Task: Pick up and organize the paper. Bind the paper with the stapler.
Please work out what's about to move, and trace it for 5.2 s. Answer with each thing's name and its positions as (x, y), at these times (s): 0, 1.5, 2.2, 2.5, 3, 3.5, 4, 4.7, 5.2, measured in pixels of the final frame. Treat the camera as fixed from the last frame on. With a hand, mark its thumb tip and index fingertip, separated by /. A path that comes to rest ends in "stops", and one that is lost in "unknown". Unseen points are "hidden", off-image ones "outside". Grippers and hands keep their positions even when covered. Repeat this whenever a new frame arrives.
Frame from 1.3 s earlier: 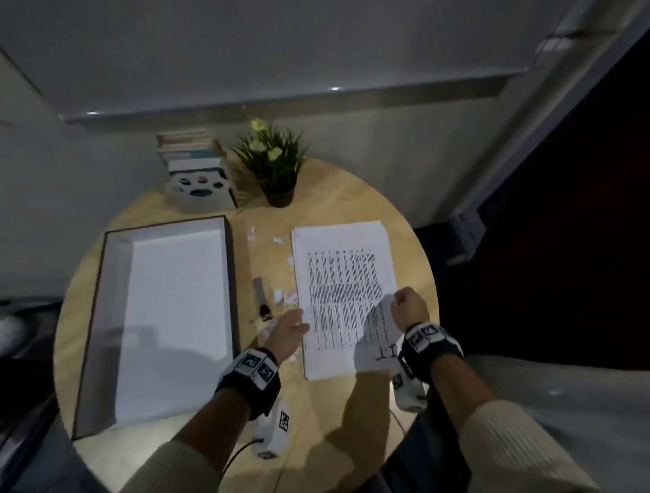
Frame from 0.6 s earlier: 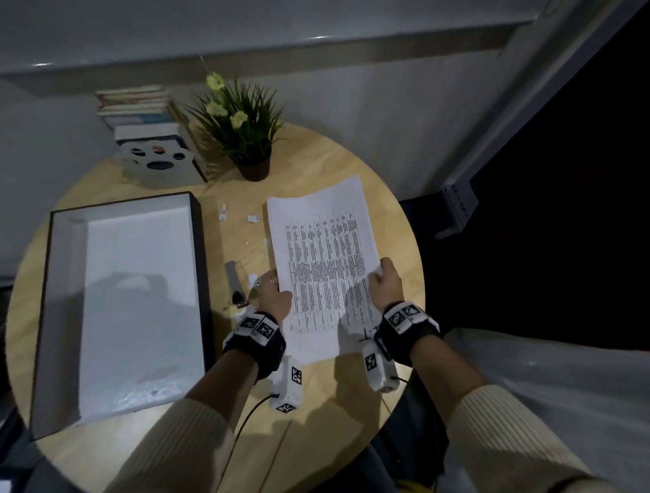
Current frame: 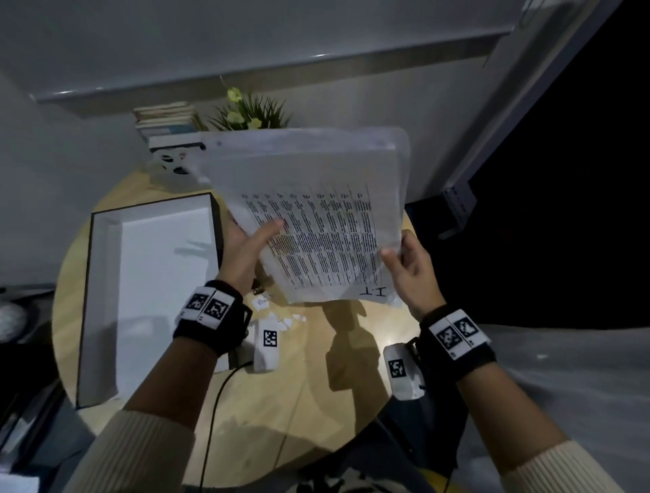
stack of printed paper: (317, 219) (330, 217) (308, 226) (307, 222) (294, 256) (282, 261) (275, 270) (132, 339) (136, 326)
metal stapler: (257, 288) (257, 288) (257, 288) (257, 288) (257, 288) (257, 288) (257, 288) (257, 288) (252, 267)
left hand: (283, 219)/(265, 194) (276, 223)/(277, 214) (270, 230)/(269, 208) (250, 166)/(267, 165) (243, 175)/(261, 182) (245, 184)/(258, 184) (227, 197)/(244, 199) (87, 292)/(99, 292) (102, 273)/(110, 288)
right hand: (380, 247)/(380, 247) (385, 225)/(389, 210) (299, 188)/(276, 167) (289, 151)/(276, 141) (289, 168)/(266, 147) (281, 187)/(257, 161) (265, 184)/(240, 160) (277, 251)/(275, 253) (247, 265)/(252, 273)

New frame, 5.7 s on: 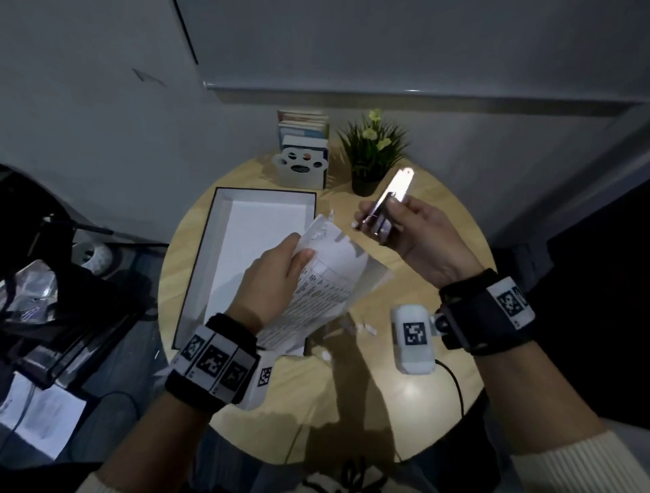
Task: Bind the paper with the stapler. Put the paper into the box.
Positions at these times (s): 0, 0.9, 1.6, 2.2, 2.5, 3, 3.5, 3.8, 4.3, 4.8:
stack of printed paper: (317, 290) (366, 316) (369, 331) (379, 322) (383, 321) (367, 308) (285, 282) (277, 262) (273, 253) (253, 260)
metal stapler: (389, 203) (431, 235) (429, 251) (439, 244) (446, 246) (437, 221) (378, 254) (356, 259) (357, 262) (359, 266)
left hand: (314, 248)/(301, 261) (363, 280)/(349, 293) (372, 281)/(356, 297) (408, 279)/(393, 259) (408, 276)/(409, 267) (367, 266)/(369, 256) (265, 228)/(268, 210) (256, 216)/(260, 200) (198, 189)/(201, 181) (215, 288)/(217, 281)
right hand: (387, 199)/(372, 203) (425, 205)/(418, 218) (441, 206)/(415, 237) (445, 201)/(427, 235) (455, 202)/(431, 238) (455, 183)/(426, 207) (382, 262)/(382, 264) (364, 268)/(368, 259) (332, 236)/(324, 229) (298, 271)/(297, 260)

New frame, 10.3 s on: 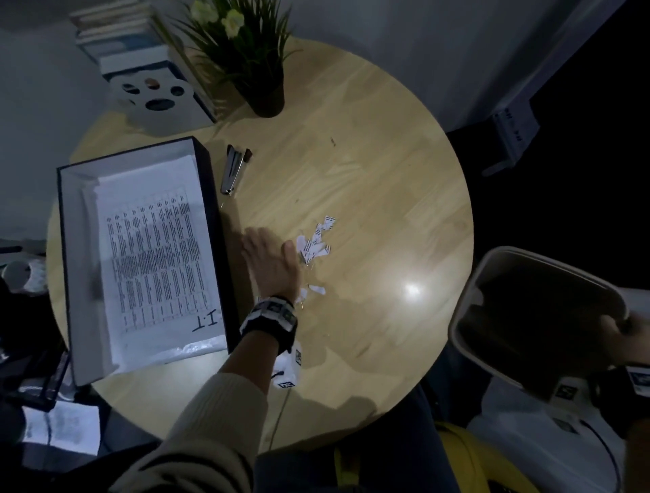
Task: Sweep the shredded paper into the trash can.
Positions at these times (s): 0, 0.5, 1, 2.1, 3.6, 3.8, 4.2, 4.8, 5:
small trash can: (538, 320) (536, 329) (524, 356) (498, 350) (493, 337) (493, 336) (490, 335) (485, 335) (492, 337)
shredded paper scraps: hidden (316, 249) (317, 262) (317, 262) (370, 278) (370, 271) (364, 269) (371, 276) (383, 270)
right hand: (598, 322)/(601, 331) (598, 332)/(595, 336) (582, 354)/(584, 368) (552, 353)/(554, 356) (540, 332)/(540, 335) (539, 332)/(540, 332) (536, 328)/(536, 327) (530, 329)/(533, 331) (538, 333)/(537, 335)

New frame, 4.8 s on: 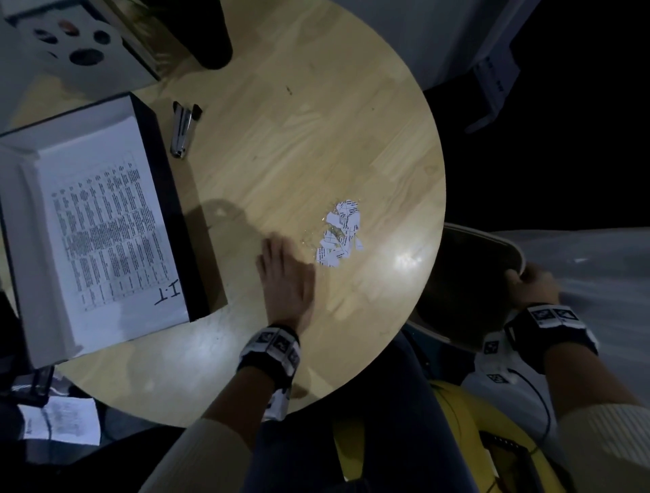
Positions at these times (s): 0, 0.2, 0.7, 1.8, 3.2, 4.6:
small trash can: (465, 286) (472, 287) (481, 291) (471, 302) (472, 300) (466, 280)
shredded paper scraps: (339, 232) (350, 224) (350, 228) (365, 236) (388, 229) (450, 260)
left hand: (312, 262)/(293, 249) (363, 249)/(334, 223) (349, 208)/(325, 186) (350, 254)/(318, 238) (397, 244)/(370, 215) (465, 259)/(449, 227)
right hand: (509, 274)/(514, 276) (517, 277)/(518, 280) (535, 282)/(534, 283) (522, 291)/(522, 293) (526, 292)/(527, 291) (512, 268)/(507, 271)

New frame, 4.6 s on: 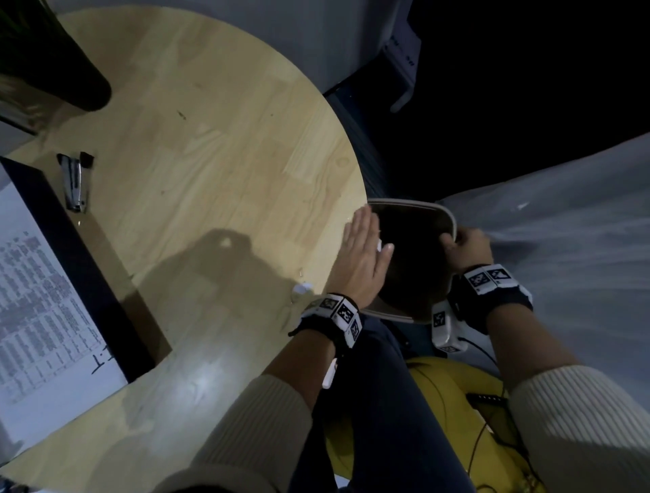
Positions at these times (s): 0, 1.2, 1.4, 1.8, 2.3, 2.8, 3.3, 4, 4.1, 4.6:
shredded paper scraps: (379, 247) (380, 262) stops
left hand: (390, 243)/(374, 214) (399, 256)/(392, 226) (319, 207)/(302, 184) (415, 260)/(403, 228) (351, 289)/(330, 250) (372, 254)/(361, 265) (371, 225)/(376, 223) (258, 225)/(228, 199) (184, 222)/(152, 211) (163, 186)/(125, 195)

